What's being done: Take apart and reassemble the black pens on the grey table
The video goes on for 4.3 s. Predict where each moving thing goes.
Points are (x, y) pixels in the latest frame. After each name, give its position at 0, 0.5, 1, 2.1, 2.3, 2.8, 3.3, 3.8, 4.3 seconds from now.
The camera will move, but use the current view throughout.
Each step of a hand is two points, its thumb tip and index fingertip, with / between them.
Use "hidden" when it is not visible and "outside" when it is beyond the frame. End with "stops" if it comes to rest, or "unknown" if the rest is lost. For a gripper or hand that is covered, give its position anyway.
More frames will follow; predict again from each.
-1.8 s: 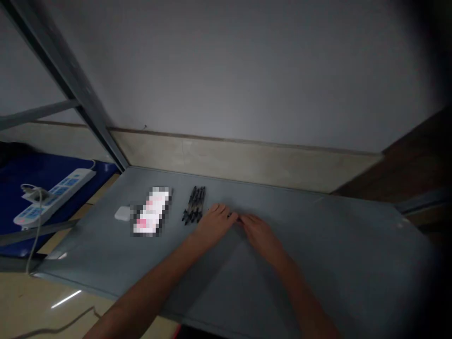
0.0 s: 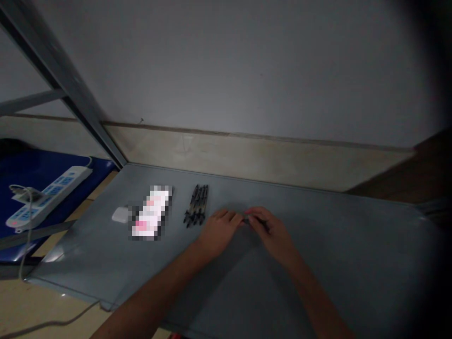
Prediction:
black pen: (244, 218) (243, 217) (242, 218) (230, 215) (230, 216) (235, 222) (223, 213) (219, 213) (217, 212)
black pen's upper barrel: (258, 221) (257, 221) (261, 219) (259, 210) (257, 211) (255, 217) (260, 264) stops
thin black ink refill: hidden hidden hidden (241, 211) (240, 213) (244, 223) (246, 212) stops
left hand: (243, 224)/(242, 221) (242, 221)/(240, 222) (243, 221)/(237, 224) (238, 212)/(233, 223) (239, 215)/(235, 218) (243, 225)/(240, 220) (232, 210)/(227, 215) (228, 205)/(223, 221) (225, 204)/(223, 219)
right hand: (249, 216)/(245, 215) (247, 219)/(244, 210) (251, 217)/(247, 212) (258, 212)/(256, 209) (257, 210)/(255, 210) (248, 216)/(252, 231) (259, 211)/(258, 218) (256, 212)/(255, 222) (253, 215)/(252, 218)

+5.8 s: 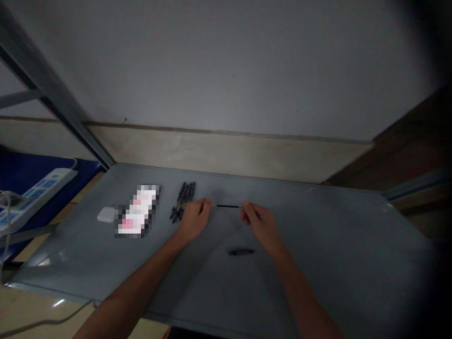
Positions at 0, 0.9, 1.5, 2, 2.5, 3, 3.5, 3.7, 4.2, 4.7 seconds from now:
black pen: (203, 207) (201, 206) (216, 214) (213, 210) (213, 208) (213, 209) (217, 212) (217, 212) (220, 211) (220, 209)
black pen's upper barrel: (241, 251) (241, 251) (241, 251) (241, 251) (240, 232) (247, 212) (247, 202) (247, 201) (242, 203) (242, 202)
left hand: (210, 198)/(207, 214) (209, 198)/(206, 214) (225, 214)/(217, 217) (221, 207)/(211, 220) (221, 205)/(211, 220) (222, 206)/(211, 220) (225, 211)/(214, 223) stops
right hand: (242, 200)/(240, 218) (241, 202)/(239, 212) (237, 203)/(241, 217) (229, 220)/(229, 218) (227, 240)/(232, 236) (237, 208)/(239, 212) (248, 200)/(241, 200) (248, 200)/(240, 200) (243, 200)/(237, 200) (244, 199)/(237, 200)

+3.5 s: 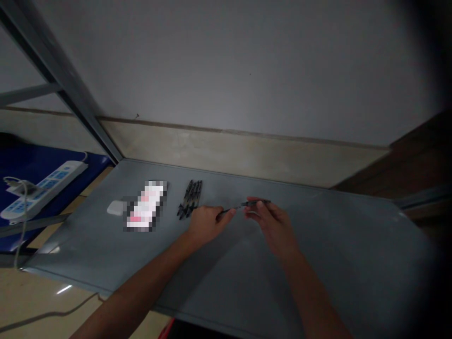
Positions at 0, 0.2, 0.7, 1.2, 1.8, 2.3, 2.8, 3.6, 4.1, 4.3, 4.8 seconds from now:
black pen: (225, 212) (224, 212) (228, 210) (228, 209) (231, 211) (230, 213) (234, 214) (234, 216) stops
black pen's upper barrel: (256, 203) (257, 203) (252, 204) (252, 203) (248, 205) (243, 213) hidden hidden hidden hidden hidden
left hand: (233, 211)/(221, 222) (232, 210)/(220, 221) (232, 211)/(221, 221) (232, 209)/(219, 220) (233, 214)/(225, 213) (234, 217)/(231, 210) unknown
right hand: (257, 201)/(250, 201) (258, 201)/(249, 201) (252, 201)/(245, 201) (253, 200)/(246, 201) (248, 202)/(242, 203) (232, 211)/(232, 215) (237, 209)/(240, 218) (237, 213)/(239, 223) (236, 212)/(242, 227) (236, 213)/(238, 223) (236, 211)/(248, 228)

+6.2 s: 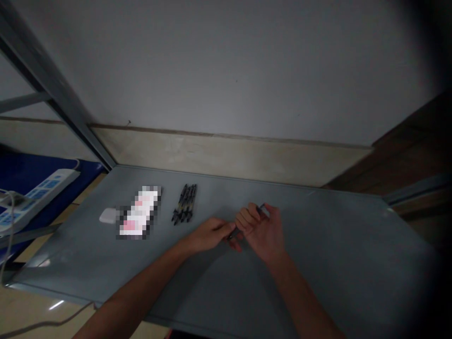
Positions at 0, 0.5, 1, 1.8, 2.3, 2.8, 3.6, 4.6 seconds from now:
left hand: (237, 221)/(240, 242) (228, 212)/(240, 239) stops

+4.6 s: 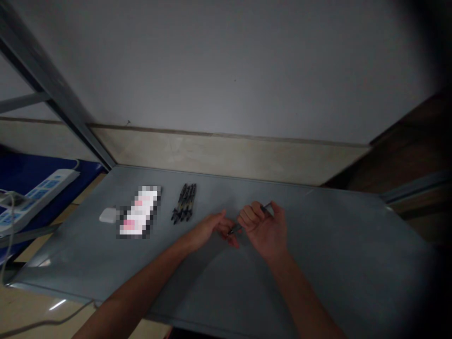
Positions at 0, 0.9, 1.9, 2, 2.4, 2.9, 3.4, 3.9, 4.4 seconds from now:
black pen: (249, 219) (250, 220) (250, 220) (250, 220) (250, 217) (230, 202) (210, 193) (198, 197) hidden
bunch of black pens: (185, 203) (185, 203) (185, 203) (185, 203) (185, 203) (185, 203) (185, 203) (188, 198) (217, 207)
left hand: (226, 209)/(237, 238) (225, 208)/(239, 234) (225, 208)/(238, 235) (225, 208)/(238, 234) (232, 214)/(239, 236) (215, 197)/(216, 206) (213, 198)/(212, 210) (198, 200)/(189, 187) (220, 216)/(222, 199)
right hand: (268, 200)/(266, 218) (270, 200)/(268, 217) (270, 199)/(267, 217) (270, 199)/(267, 217) (274, 195)/(266, 216) (247, 201)/(239, 209) (213, 230)/(214, 218) (217, 223)/(217, 225) (239, 205)/(235, 212)

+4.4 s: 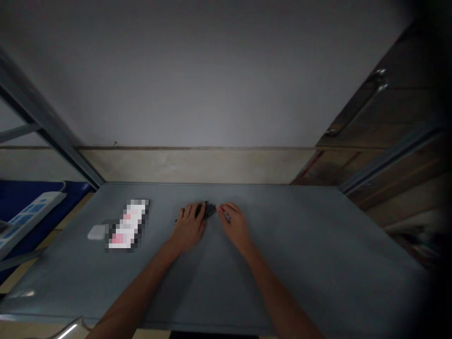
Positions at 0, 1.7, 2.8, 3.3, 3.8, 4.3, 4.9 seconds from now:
bunch of black pens: (200, 211) (211, 216) (206, 214) stops
left hand: (204, 220)/(205, 204) (205, 217)/(202, 214) (207, 218)/(206, 217) (205, 215)/(204, 216) (207, 218)/(206, 213) (206, 217)/(205, 217) (208, 219)/(209, 214)
right hand: (218, 207)/(216, 214) (234, 200)/(224, 195) (212, 219)/(208, 221) (214, 214)/(211, 217) (212, 216)/(210, 213) stops

